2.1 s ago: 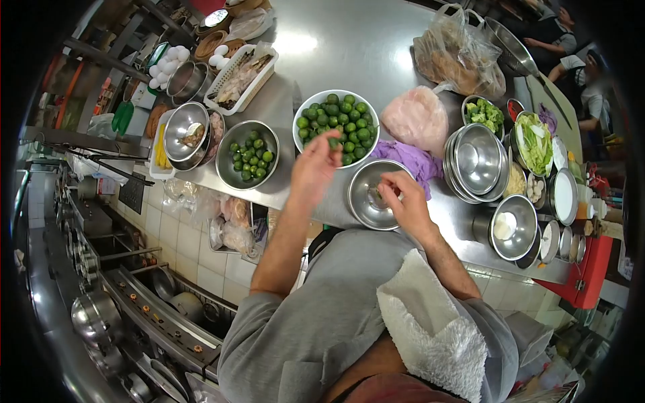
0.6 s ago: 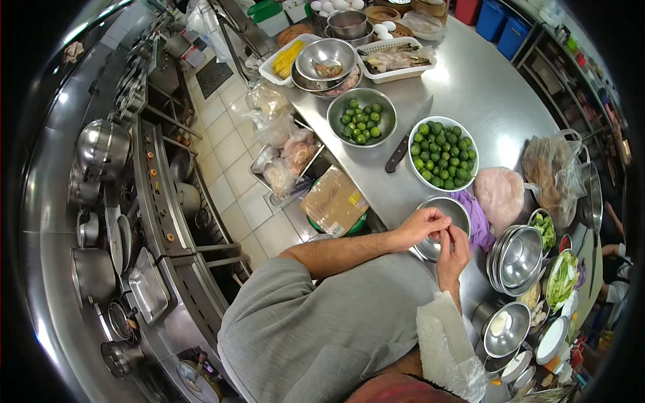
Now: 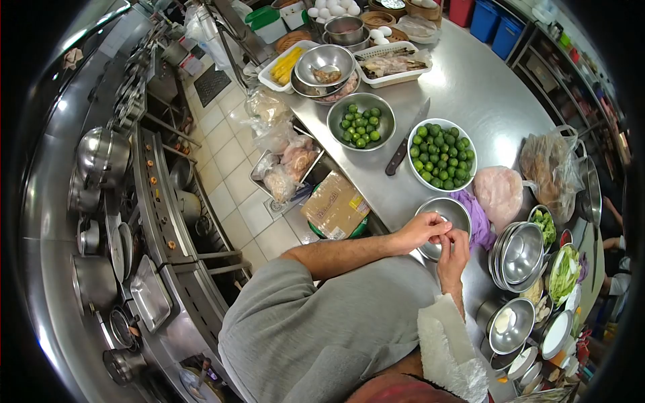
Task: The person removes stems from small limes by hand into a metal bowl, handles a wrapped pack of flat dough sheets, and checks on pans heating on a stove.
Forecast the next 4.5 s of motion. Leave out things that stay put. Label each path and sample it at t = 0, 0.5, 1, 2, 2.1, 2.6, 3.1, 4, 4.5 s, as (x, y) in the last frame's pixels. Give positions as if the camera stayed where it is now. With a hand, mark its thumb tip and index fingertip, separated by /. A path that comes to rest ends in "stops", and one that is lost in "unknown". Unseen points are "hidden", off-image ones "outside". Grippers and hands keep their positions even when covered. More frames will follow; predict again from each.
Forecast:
left hand: (449, 225)/(447, 232) (447, 217)/(447, 222) (440, 210)/(440, 213) (424, 175)/(407, 153) (426, 172)/(409, 151) (310, 185)/(276, 177) (210, 256)/(212, 247) (287, 335)/(281, 331) (295, 323)/(290, 321)
right hand: (445, 235)/(448, 235) (444, 229)/(447, 226) (440, 226)/(441, 229) (431, 264)/(444, 245) (429, 261)/(442, 243) (425, 258)/(432, 248) (344, 287)/(344, 279) (219, 264)/(206, 262) (287, 267)/(287, 269)

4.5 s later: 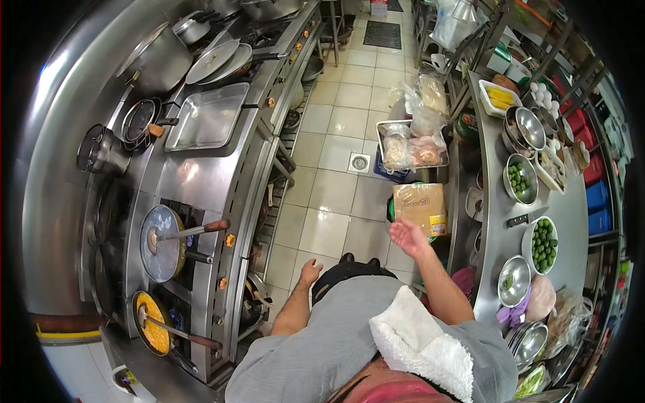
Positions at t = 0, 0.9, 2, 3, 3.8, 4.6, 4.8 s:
left hand: (321, 264)/(314, 259) (299, 260)/(290, 262) (300, 179)/(292, 184) (301, 142)/(298, 147) (331, 92)/(329, 93) (350, 67)/(349, 74) (373, 69)/(374, 75)
right hand: (404, 216)/(397, 217) (386, 135)/(379, 141) (389, 3)/(392, 11) outside outside outside outside

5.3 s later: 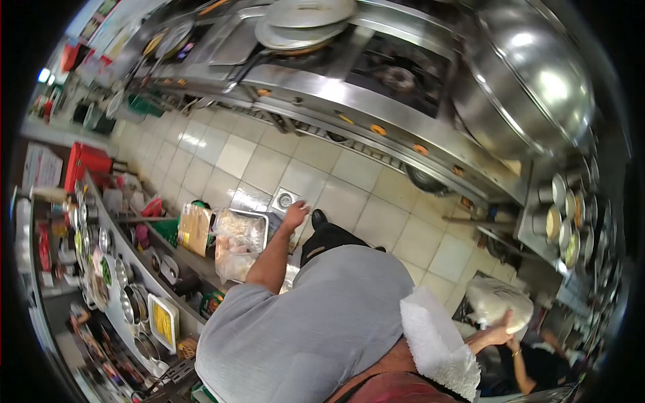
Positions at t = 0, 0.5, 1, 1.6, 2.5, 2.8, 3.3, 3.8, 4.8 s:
wrapped round pack of dough sheets: (499, 305) (246, 143) (160, 168) (131, 185) (109, 224) (125, 250) (131, 260) (133, 260) (132, 269)
metal bowl of limes: hidden (121, 274) (121, 274) (121, 274) (117, 291) stops
left hand: (310, 207)/(304, 202) (231, 167)/(237, 162) (152, 187)/(147, 191) (132, 223)/(134, 231) (119, 288)/(129, 294) (121, 262)/(125, 278) (125, 250)/(127, 264) (132, 259)/(142, 267) (112, 257)/(113, 267)
right hand: (511, 309)/(512, 317) (249, 137)/(258, 122) (157, 150)/(155, 141) (123, 169)/(125, 172) (97, 212)/(102, 218) (112, 239)/(116, 242) (119, 242)/(118, 246) (117, 245)/(118, 248) (62, 188)/(58, 190)

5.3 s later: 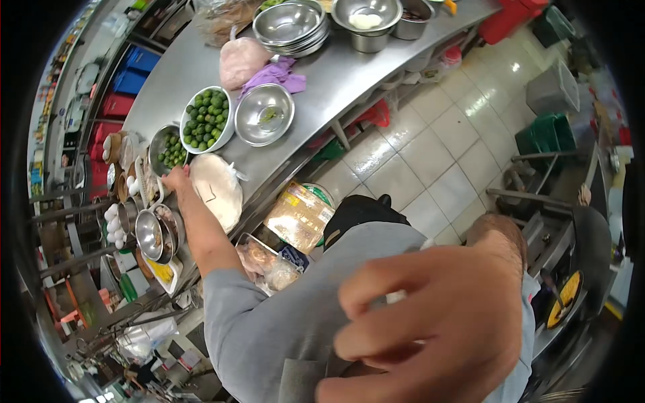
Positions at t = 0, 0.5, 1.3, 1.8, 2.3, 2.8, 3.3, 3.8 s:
metal bowl of limes: (168, 150) (167, 132) stops
small green lime: hidden hidden hidden (213, 106) (237, 115) (245, 110) (158, 143) hidden
left hand: (177, 164)/(163, 173) (176, 153)/(165, 160) (205, 115)/(195, 104) (219, 107)/(211, 105) (243, 116)/(237, 111) (248, 112)/(244, 107) (165, 139)/(157, 141) (198, 125)/(189, 118)
right hand: outside (155, 241)/(145, 227) (271, 95)/(260, 80) (243, 96)/(236, 89) (242, 108)/(240, 109) (250, 105)/(252, 104) (263, 110)/(261, 111) (250, 109)/(245, 109)

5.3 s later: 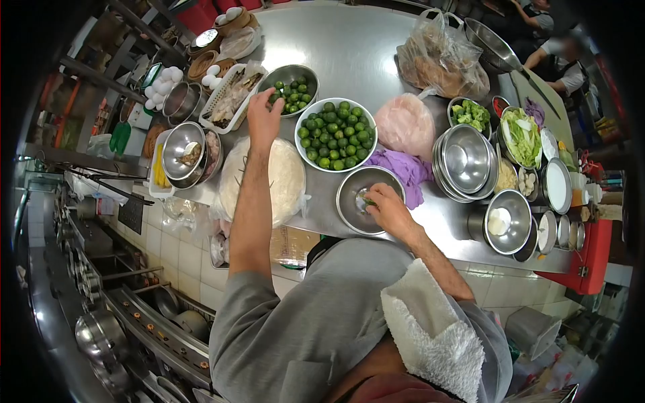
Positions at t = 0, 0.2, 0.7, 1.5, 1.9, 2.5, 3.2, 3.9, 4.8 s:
small green lime: hidden hidden (355, 168) (367, 194) (366, 193) hidden hidden hidden hidden
small green lime: hidden hidden hidden hidden hidden hidden (357, 158) (370, 200) (286, 103)
left hand: (284, 104)/(276, 92) (310, 124)/(308, 107) (351, 176)/(354, 157) (361, 196)/(367, 185) (365, 195)/(369, 186) (306, 108)/(305, 92) (351, 159)/(355, 149) (371, 207)/(375, 193) (299, 110)/(291, 98)
right hand: (371, 207)/(368, 199) (372, 206)/(371, 196) (366, 184)/(369, 170) (367, 204)/(376, 201) (371, 201)/(373, 199) (372, 205)/(369, 200) (374, 176)/(373, 167) (376, 202)/(375, 199) (378, 205)/(375, 200)

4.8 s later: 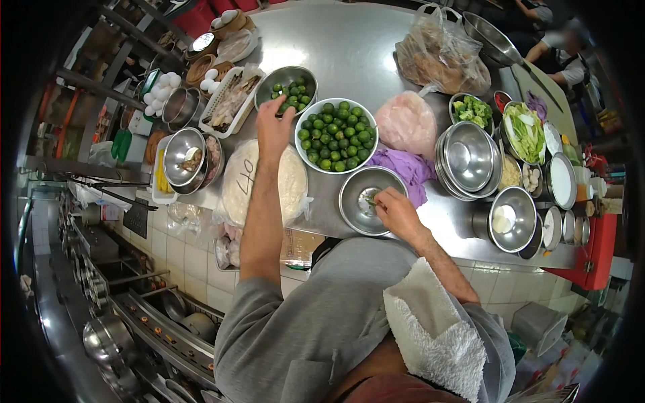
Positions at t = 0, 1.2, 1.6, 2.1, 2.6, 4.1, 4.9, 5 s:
small green lime: hidden (371, 187) (375, 197) (273, 112) hidden hidden hidden hidden
small green lime: hidden hidden hidden hidden hidden (373, 189) (310, 135) (284, 109)
left hand: (298, 112)/(289, 101) (370, 189)/(370, 179) (374, 199)/(375, 189) (283, 115)/(275, 105) (340, 122)/(338, 104) (375, 198)/(375, 179) (314, 140)/(311, 126) (293, 115)/(287, 102)
right hand: (380, 206)/(378, 201) (380, 195)/(378, 189) (382, 200)/(381, 198) (381, 206)/(380, 200) (381, 206)/(380, 201) (383, 190)/(381, 188) (382, 197)/(386, 197) (377, 203)/(382, 203)

